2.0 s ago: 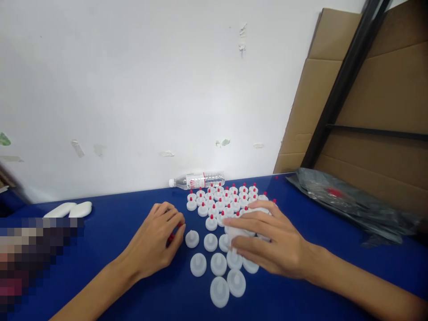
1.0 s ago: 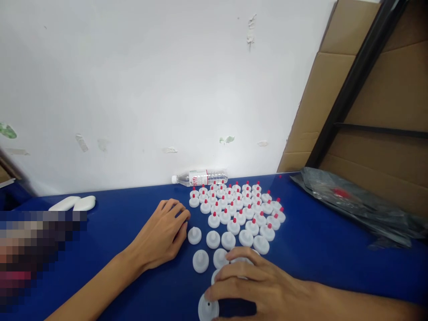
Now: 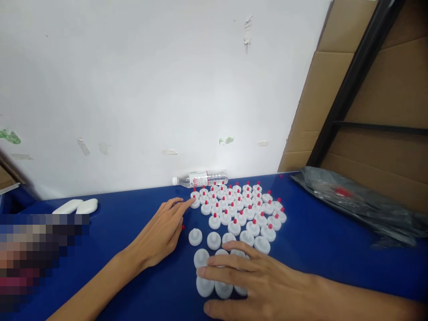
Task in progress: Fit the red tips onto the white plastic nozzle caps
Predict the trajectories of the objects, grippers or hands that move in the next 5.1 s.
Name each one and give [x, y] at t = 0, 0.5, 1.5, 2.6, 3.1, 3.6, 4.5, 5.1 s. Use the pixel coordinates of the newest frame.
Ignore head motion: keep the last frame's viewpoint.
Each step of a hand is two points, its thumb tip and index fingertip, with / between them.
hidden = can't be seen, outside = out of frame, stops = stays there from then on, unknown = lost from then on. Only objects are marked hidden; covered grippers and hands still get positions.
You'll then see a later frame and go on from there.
white plastic nozzle cap: hidden hidden [235, 261] [235, 234] [231, 240] [226, 246] stops
white plastic nozzle cap: hidden hidden hidden hidden hidden hidden [236, 228] [240, 278]
left hand: [180, 217]/[195, 198] [175, 215]/[195, 200] [214, 268]/[224, 263] [179, 213]/[178, 220] [184, 219]/[185, 225] [185, 220]/[187, 225] [189, 230]/[195, 225] [213, 261]/[227, 269]
right hand: outside/[207, 308] [231, 319]/[211, 304] [231, 278]/[221, 242] [240, 239]/[233, 238] [236, 244]/[230, 241] [231, 246]/[225, 239] [234, 242]/[230, 227] [235, 308]/[240, 293]

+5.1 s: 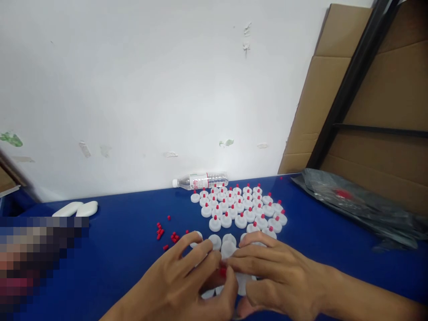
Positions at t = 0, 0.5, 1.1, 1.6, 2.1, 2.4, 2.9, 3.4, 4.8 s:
white plastic nozzle cap: [242, 282] [237, 272] [235, 236] [235, 260] [233, 267] [235, 272] [235, 278] stops
white plastic nozzle cap: hidden hidden hidden hidden hidden hidden [242, 221] [243, 220] [231, 265]
left hand: [214, 265]/[228, 273] [212, 258]/[225, 262] [176, 212]/[177, 218] [183, 216]/[182, 225] [185, 218]/[186, 221] [185, 219]/[187, 221] [184, 220]/[187, 224] [184, 221]/[189, 222] [208, 259]/[222, 258]
right hand: [238, 313]/[242, 297] [236, 285]/[235, 289] [242, 246]/[229, 238] [244, 266]/[227, 265] [234, 276]/[229, 272] [234, 281]/[229, 274] [245, 219]/[241, 222] [241, 225]/[239, 222] [241, 273]/[227, 274]

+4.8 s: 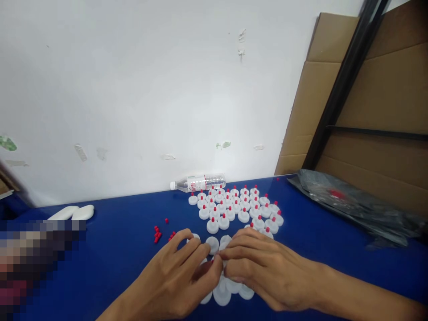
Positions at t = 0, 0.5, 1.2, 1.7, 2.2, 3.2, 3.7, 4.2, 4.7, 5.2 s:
white plastic nozzle cap: [229, 267] [230, 274] [235, 218] [235, 219] hidden hidden hidden hidden hidden hidden
white plastic nozzle cap: [224, 223] [224, 223] [224, 223] [224, 223] [224, 223] [240, 227] [235, 284] [229, 278] [234, 217] [225, 222]
left hand: [206, 261]/[219, 260] [207, 260]/[219, 262] [145, 201]/[149, 204] [176, 220]/[175, 225] [176, 222]/[180, 224] [178, 226]/[183, 229] [214, 274]/[218, 268] [209, 272]/[207, 296] [158, 199]/[151, 229] [169, 208]/[172, 214]
right hand: [238, 274]/[224, 276] [233, 292]/[229, 287] [239, 231]/[230, 224] [235, 226]/[229, 228] [233, 238]/[218, 218] [239, 237]/[233, 230] [237, 310]/[235, 303] [232, 289]/[233, 296] [242, 228]/[230, 221] [235, 233]/[219, 219]

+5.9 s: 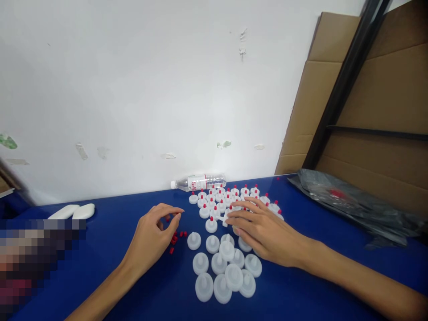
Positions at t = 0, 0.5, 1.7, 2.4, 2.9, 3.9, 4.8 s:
left hand: [180, 214]/[183, 213] [183, 218]/[188, 219] [182, 218]/[186, 218] [186, 224]/[188, 228] stops
right hand: [237, 229]/[226, 225] [237, 230]/[226, 226] [237, 228]/[230, 227] [235, 232]/[228, 230] [236, 231]/[229, 230] [235, 235]/[228, 234] [235, 235]/[228, 234]

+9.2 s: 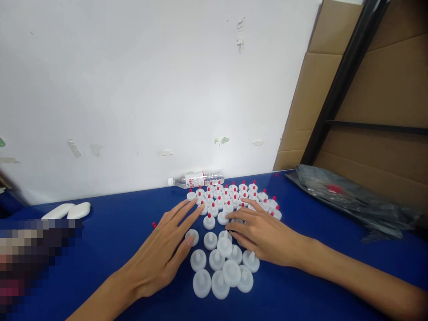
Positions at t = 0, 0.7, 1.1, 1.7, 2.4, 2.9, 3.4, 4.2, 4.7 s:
white nozzle cap with red tip: [209, 222] [209, 222] [209, 222] [193, 225] [197, 226] [217, 248] [230, 258] [232, 253] [231, 262]
left hand: [191, 235]/[202, 209] [197, 251]/[209, 224] [199, 246]/[209, 215] [188, 222]/[195, 220] [190, 223]/[191, 226] [212, 255]/[218, 252] [210, 281]/[232, 272] [209, 255]/[217, 249] [206, 266]/[218, 266]
right hand: [233, 235]/[225, 232] [233, 234]/[226, 232] [233, 235]/[225, 232] [231, 236]/[225, 233] [229, 245]/[218, 216] [226, 280]/[213, 238] [224, 278]/[216, 251] [227, 271]/[221, 239] [227, 282]/[222, 250]

